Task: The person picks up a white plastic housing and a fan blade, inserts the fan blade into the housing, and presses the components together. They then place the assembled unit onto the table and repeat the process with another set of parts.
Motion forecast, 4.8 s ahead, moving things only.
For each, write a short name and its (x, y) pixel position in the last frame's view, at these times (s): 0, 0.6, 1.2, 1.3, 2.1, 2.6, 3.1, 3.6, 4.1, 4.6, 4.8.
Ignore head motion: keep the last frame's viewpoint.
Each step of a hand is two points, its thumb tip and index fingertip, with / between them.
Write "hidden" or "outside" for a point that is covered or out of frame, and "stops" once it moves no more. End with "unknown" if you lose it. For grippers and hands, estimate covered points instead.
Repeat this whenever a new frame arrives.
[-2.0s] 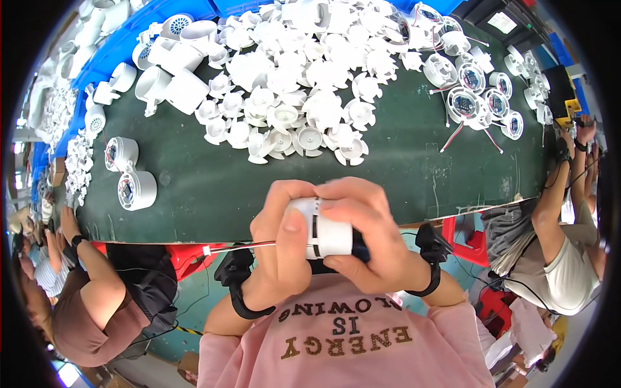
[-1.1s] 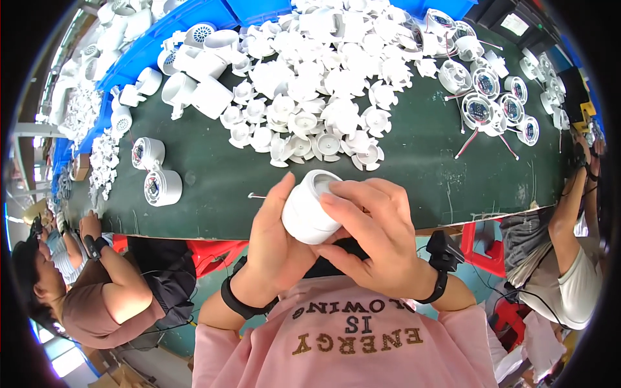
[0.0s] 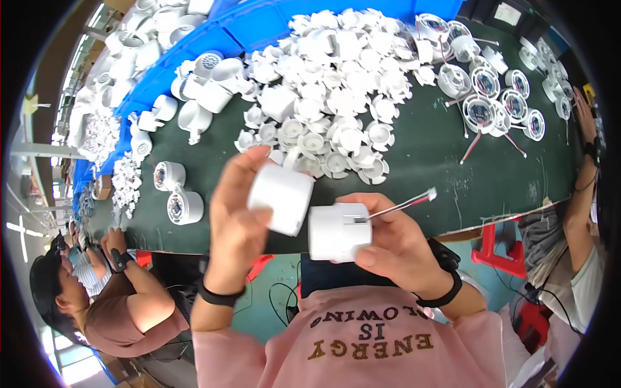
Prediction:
white wired motor module: (355, 231) (343, 253) (331, 239) (294, 229) (180, 210) stops
white outer fan housing: (280, 199) (309, 251) (313, 224) (290, 213) (192, 208) stops
white wired motor module: (479, 113) (479, 113) (479, 113) (479, 113) (385, 120) (491, 126) (489, 131) (457, 114) (453, 116) (408, 179) (330, 213)
white fan blade: hidden hidden hidden hidden hidden (447, 127) (447, 133) (444, 128) (442, 125) (391, 188) (369, 200)
left hand: (261, 205)/(259, 146) (305, 264)/(308, 215) (333, 243)/(304, 186) (292, 222)/(273, 181) (227, 208)/(206, 180) (443, 156)/(444, 131) (464, 141)/(427, 134) (383, 273)/(384, 249) unknown
right hand: (355, 256)/(342, 197) (338, 285)/(340, 221) (340, 274)/(342, 212) (373, 249)/(370, 195) (398, 140)/(385, 102) (506, 140)/(489, 118) (500, 142)/(488, 117) (463, 128)/(462, 99) (455, 134)/(461, 102) (412, 204)/(418, 149) (359, 190)/(353, 141)

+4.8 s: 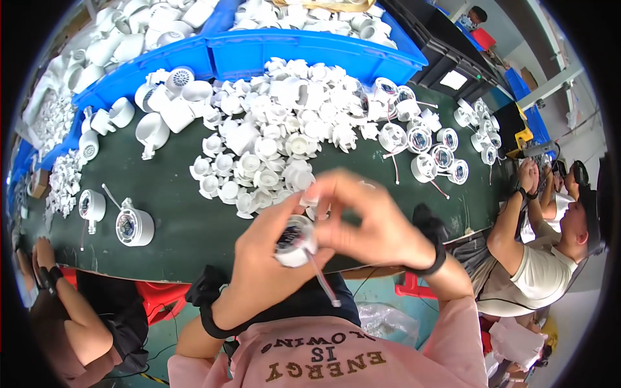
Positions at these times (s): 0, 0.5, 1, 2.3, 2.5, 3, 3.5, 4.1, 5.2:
white wired motor module: (294, 241) (253, 251) (272, 252) (277, 237) (341, 244) (337, 254) (307, 251) (303, 262) (138, 205)
white fan blade: (322, 232) (271, 259) hidden hidden hidden hidden hidden hidden hidden
white inner housing ring: (315, 95) (337, 102) (300, 254) (297, 229) (345, 222) (323, 243) hidden hidden hidden
white outer fan housing: (177, 114) (177, 114) (177, 114) (177, 114) (177, 114) (171, 112) (287, 252) (287, 260) (149, 208)
white wired motor module: (424, 168) (424, 168) (424, 168) (424, 168) (424, 168) (424, 168) (424, 168) (424, 168) (408, 188)
left hand: (322, 257)/(300, 199) (257, 244)/(277, 233) (286, 252)/(274, 230) (302, 253)/(277, 205) (285, 222)/(269, 154) (174, 127)/(160, 97) (302, 268)/(283, 209) (313, 279)/(291, 227) (189, 235)/(173, 207)
right hand: (316, 222)/(315, 180) (334, 119)/(344, 85) (306, 230)/(293, 238) (295, 272)/(308, 211) (334, 260)/(344, 197) (334, 273)/(342, 212) (321, 281)/(324, 215) (310, 288)/(317, 232) (411, 195)/(420, 191)

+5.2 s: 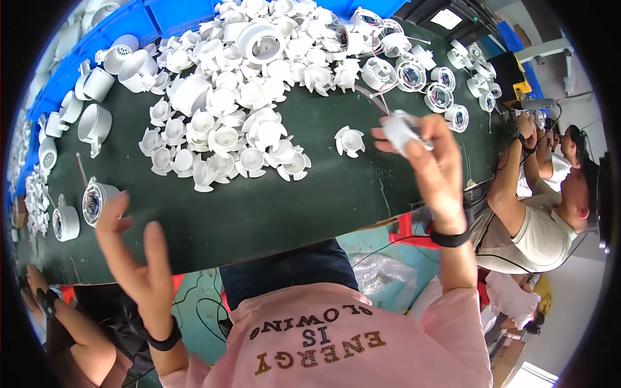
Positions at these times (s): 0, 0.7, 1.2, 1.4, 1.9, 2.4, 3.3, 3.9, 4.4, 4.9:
white wired motor module: (405, 134) (360, 136) (268, 233) (249, 238) (241, 235) (243, 243) (225, 207) (382, 177) (378, 195) (378, 201)
white fan blade: (349, 142) (345, 142) (272, 257) (249, 270) (254, 259) (257, 247) hidden hidden hidden hidden
white inner housing ring: (262, 44) (262, 44) (262, 44) (262, 44) (294, 155) (279, 238) (250, 193) (360, 163) (356, 183) (357, 185)
white outer fan housing: hidden hidden hidden hidden hidden hidden hidden hidden (100, 7) outside
left hand: (145, 227)/(122, 199) (238, 240)/(224, 206) (248, 231)/(253, 172) (244, 241)/(242, 192) (202, 238)/(240, 189) (235, 231)/(250, 213) (218, 169)/(260, 178) (236, 116)/(250, 112) outside outside
right hand: (409, 142)/(420, 137) (360, 148)/(363, 108) (300, 261)/(257, 181) (260, 92)/(270, 37) (312, 155)/(287, 119) (288, 254)/(271, 204) (304, 225)/(295, 166) (405, 176)/(372, 136) (362, 222)/(369, 162) (358, 225)/(375, 165)

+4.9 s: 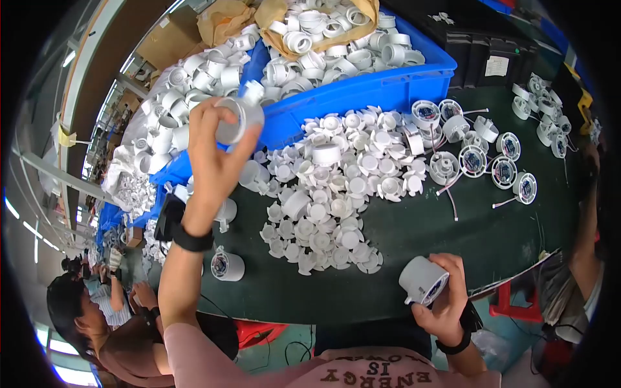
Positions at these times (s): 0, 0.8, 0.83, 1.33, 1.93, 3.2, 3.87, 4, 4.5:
white wired motor module: (434, 287) (366, 330) (363, 332) (364, 321) (377, 300) (216, 263) stops
white outer fan housing: (238, 118) (339, 316) (339, 319) (337, 325) (348, 293) (227, 264) stops
white wired motor module: (444, 168) (444, 168) (444, 168) (444, 168) (444, 168) (404, 249) (422, 191) (438, 193) (459, 197)
white fan blade: hidden hidden hidden hidden hidden (382, 243) (421, 210) (428, 204) (445, 210)
left hand: (254, 133)/(231, 111) (332, 305)/(346, 280) (329, 291)/(354, 289) (338, 336)/(341, 301) (341, 302)/(328, 264) (345, 266)/(361, 238) (388, 206)/(380, 198) (377, 187)/(374, 195) (386, 244)/(375, 238)
right hand: (409, 308)/(432, 257) (359, 335)/(358, 310) (356, 338)/(353, 315) (352, 346)/(358, 296) (358, 325)/(370, 278) (401, 262)/(397, 230) (430, 198)/(423, 168) (439, 204)/(435, 173) (459, 206)/(455, 175)

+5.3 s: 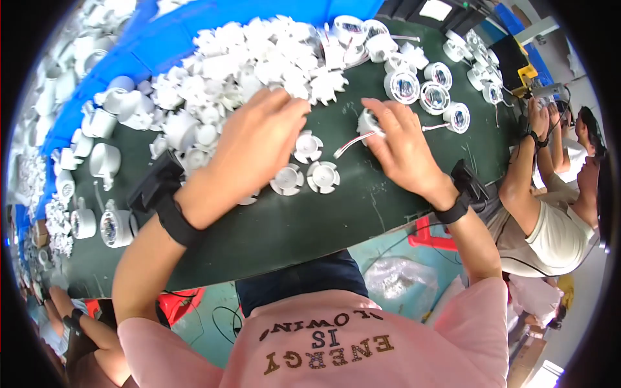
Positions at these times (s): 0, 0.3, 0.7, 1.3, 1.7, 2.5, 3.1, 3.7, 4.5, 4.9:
white wired motor module: (372, 125) (320, 220) (213, 249) (215, 237) (220, 251) (225, 227) (320, 238) (312, 221) (299, 252) (155, 235)
white fan blade: (332, 179) (302, 209) (226, 267) (232, 234) hidden hidden hidden hidden hidden hidden
white inner housing ring: (220, 69) (220, 69) (230, 62) (249, 232) (254, 245) (253, 225) (290, 229) hidden hidden hidden
white outer fan housing: (136, 110) (136, 110) (136, 110) (136, 110) (136, 110) (136, 110) (135, 107) (273, 235) (268, 252) (171, 230)
left hand: (302, 126)/(305, 114) (308, 247)/(288, 161) (199, 244)/(223, 208) (189, 225)/(224, 199) (205, 242)/(234, 212) (233, 217)/(234, 184) (150, 103)/(122, 106) (274, 287)/(270, 188) (280, 273)/(258, 210) (152, 228)/(156, 202)
right hand: (379, 134)/(376, 101) (323, 217)/(307, 174) (244, 66)/(248, 47) (253, 232)/(250, 193) (258, 245)/(250, 207) (276, 244)/(274, 193) (303, 258)/(320, 186) (305, 259)/(295, 194) (293, 286)/(287, 212) (376, 157)/(373, 108)

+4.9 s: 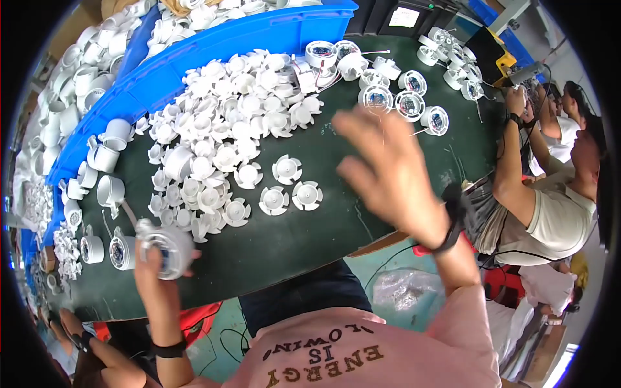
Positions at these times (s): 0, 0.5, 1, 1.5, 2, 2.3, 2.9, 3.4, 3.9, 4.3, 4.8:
white wired motor module: (157, 255) (119, 244) stops
white outer fan housing: (172, 251) (131, 243) stops
white wired motor module: (376, 100) (309, 183) (369, 141) (354, 145) (189, 264) (172, 264) (201, 262) (214, 273) (232, 283) (240, 278) (329, 238)
white fan blade: (308, 195) (330, 173) (350, 155) (343, 153) (250, 222) (194, 265) (219, 257) hidden hidden hidden hidden
white inner housing ring: (180, 162) (180, 162) (180, 162) (180, 162) (180, 162) (184, 151) (237, 249) (247, 268) (263, 277) (267, 274) (328, 210)
left hand: (154, 248)/(157, 226) (110, 244)/(108, 235) (210, 280)/(200, 257) (279, 277)/(267, 245) (217, 265)/(200, 220) (149, 255)/(177, 221) (196, 247)/(211, 229) (210, 267)/(222, 236) (225, 276)/(238, 243) (236, 268)/(244, 238) (300, 285)/(284, 201)
right hand: (355, 167)/(342, 120) (328, 192)/(305, 159) (378, 151)/(365, 119) (364, 154)/(345, 128) (194, 191)/(183, 147) (191, 168)/(180, 128) (234, 261)/(224, 219) (245, 279)/(238, 233) (262, 286)/(255, 244) (263, 281)/(262, 238) (313, 250)/(338, 172)

